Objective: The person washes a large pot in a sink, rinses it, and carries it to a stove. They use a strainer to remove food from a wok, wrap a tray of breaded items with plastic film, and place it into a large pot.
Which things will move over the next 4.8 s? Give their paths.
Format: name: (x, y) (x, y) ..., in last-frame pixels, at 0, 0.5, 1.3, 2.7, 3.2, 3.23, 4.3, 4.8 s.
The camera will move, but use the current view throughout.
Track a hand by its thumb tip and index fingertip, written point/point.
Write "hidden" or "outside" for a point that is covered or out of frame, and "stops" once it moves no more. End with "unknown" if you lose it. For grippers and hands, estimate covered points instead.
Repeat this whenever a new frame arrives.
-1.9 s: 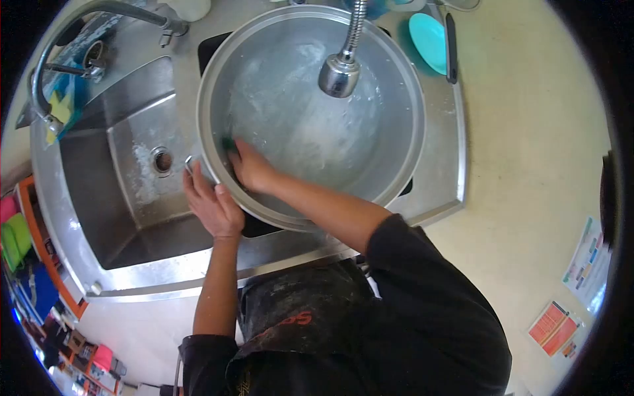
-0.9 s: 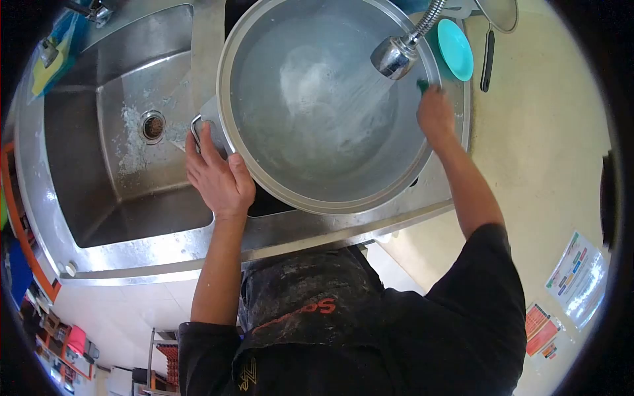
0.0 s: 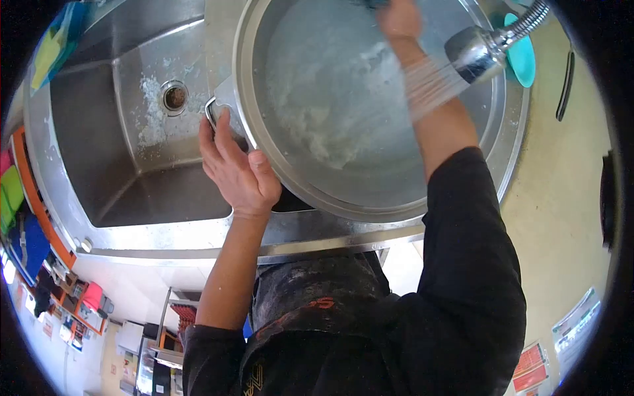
large metal pot: (367, 91) (364, 92) (369, 92) (388, 81) stops
green scouring pad: (374, 3) (401, 11) (277, 19) (522, 103) (531, 135) (531, 126) (461, 234) hidden
left hand: (255, 151)/(221, 112) (258, 149)/(222, 111) (255, 149)/(223, 113) (382, 87)/(382, 99) (317, 147)/(319, 130) (307, 151)/(309, 134) (153, 236)/(157, 225) (113, 228)/(121, 222)
right hand: (388, 6)/outside (414, 11)/(414, 1) (285, 16)/(299, 1) (523, 111)/(527, 100) (528, 138)/(535, 131) (526, 133)/(533, 126) (471, 243)/(467, 229) unknown

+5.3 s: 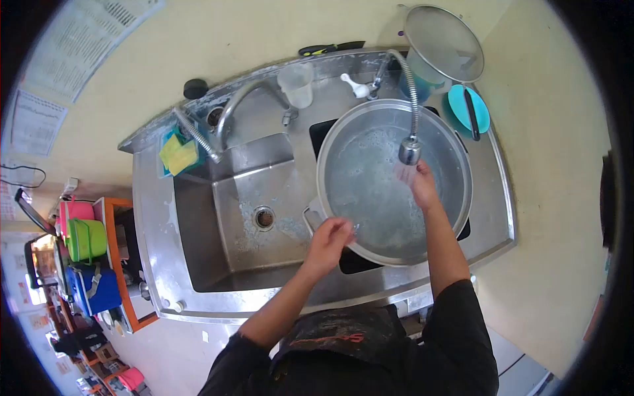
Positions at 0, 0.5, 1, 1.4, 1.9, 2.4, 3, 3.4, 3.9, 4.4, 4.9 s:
large metal pot: (394, 182) (394, 182) (388, 187) (391, 184) (392, 184) (382, 194) (340, 228) (338, 230) (357, 218) (376, 223) (380, 234)
left hand: (345, 225)/(350, 225) (361, 98)/(369, 102) (356, 78)/(359, 84) (315, 224)/(305, 226) (323, 205)/(320, 220) (211, 159)/(302, 162) (89, 84)/(235, 129) unknown
right hand: (405, 166)/(402, 162) (479, 166)/(480, 159) (464, 141)/(465, 145) (454, 127)/(455, 135) (451, 129)/(452, 135) (462, 138)/(462, 146) (422, 167)/(413, 185) (414, 174)/(398, 182) (401, 190)/(382, 197) (382, 204)/(359, 208) (378, 206)/(351, 217)

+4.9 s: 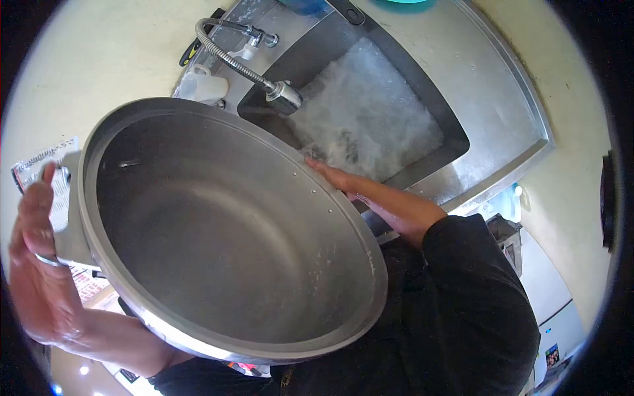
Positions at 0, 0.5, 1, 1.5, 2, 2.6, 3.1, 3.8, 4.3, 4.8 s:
large metal pot: (232, 230) (234, 237) (307, 145) (349, 110) (357, 113) (343, 114) stops
flexible faucet with spray head: (283, 97) (283, 97) (283, 97) (283, 97) (283, 97) (299, 87) (303, 78) (254, 111) (259, 125) (326, 34)
right hand: (310, 159)/(301, 174) (315, 107)/(323, 124) (376, 22)/(398, 38) (394, 12)/(417, 21) (373, 19)/(407, 24) (330, 67)/(336, 49) (227, 66)/(228, 77) (241, 113)/(240, 98) (243, 126)/(248, 116) (325, 48)/(323, 33)

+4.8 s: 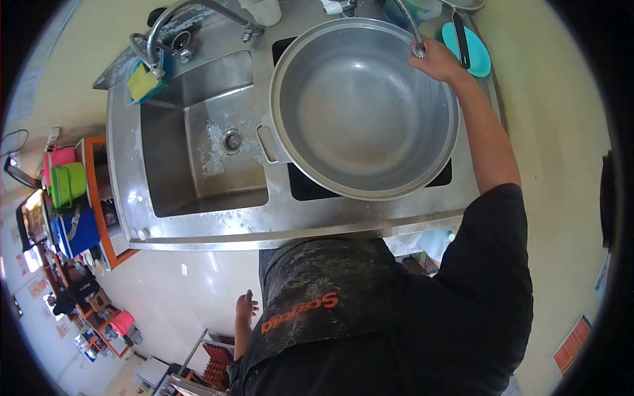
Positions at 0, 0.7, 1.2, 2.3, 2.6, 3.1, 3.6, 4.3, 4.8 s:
large metal pot: (364, 109) (364, 109) (364, 109) (364, 109) (364, 109) (366, 113) (363, 110) (378, 111) (305, 133)
flexible faucet with spray head: (419, 50) (347, 25) (375, 64) (376, 45) (399, 43) (386, 71) stops
white tap lever: (332, 7) (332, 7) (332, 7) (323, 5) outside (331, 11) stops
left hand: (249, 288)/(253, 295) (256, 296)/(261, 303) (251, 262)/(253, 270) outside outside (252, 123)/(254, 132) (261, 138)/(256, 145) (128, 49)/(216, 57) unknown
right hand: (412, 57)/(416, 47) (327, 33)/(342, 25) (368, 81)/(371, 72) (374, 61)/(384, 50) (394, 66)/(397, 57) (461, 98)/(463, 94) (453, 76)/(452, 83) (464, 80)/(461, 95) (385, 111)/(360, 128)

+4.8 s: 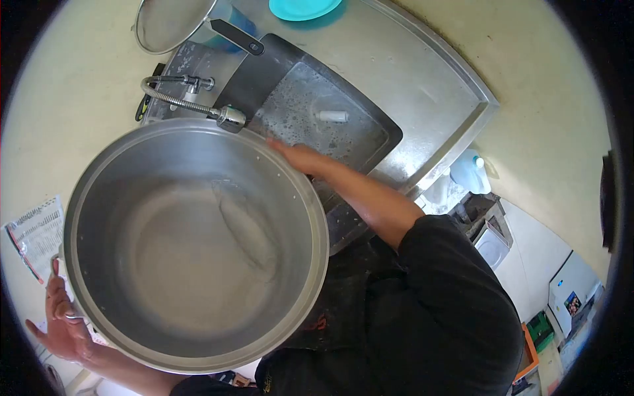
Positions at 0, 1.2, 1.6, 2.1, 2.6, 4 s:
large metal pot: (195, 246) (199, 285) (204, 302) (218, 313) (235, 317) (234, 316)
small white bottle: (333, 117) (333, 117) (333, 117) (333, 117) (311, 105) (204, 67)
right hand: (271, 141)/(280, 164) (251, 197)/(256, 211) (228, 196)/(249, 206) (209, 218)/(237, 218) (301, 127)/(297, 118) (207, 77)/(212, 60)

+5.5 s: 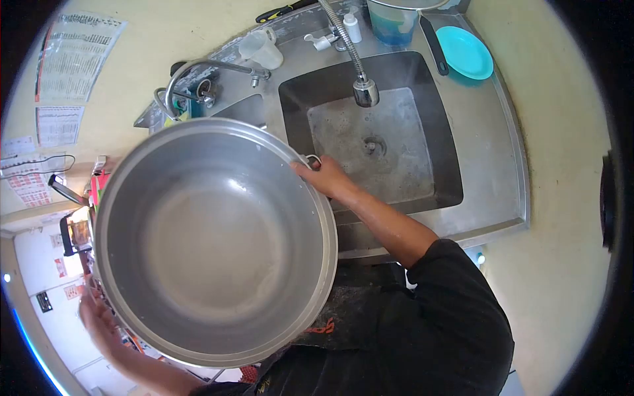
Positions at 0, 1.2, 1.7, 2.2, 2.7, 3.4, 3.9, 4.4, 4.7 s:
large metal pot: (215, 242) (227, 268) (197, 310) (192, 344) (226, 375) outside (194, 383) (171, 385) (160, 380)
right hand: (293, 168)/(316, 168) (329, 167)/(321, 177) (157, 241)/(202, 212) (146, 326)/(167, 309) (178, 347)/(195, 340) (183, 379)/(186, 371) (166, 366)/(170, 361) (145, 367)/(145, 359) (135, 358)/(136, 352)

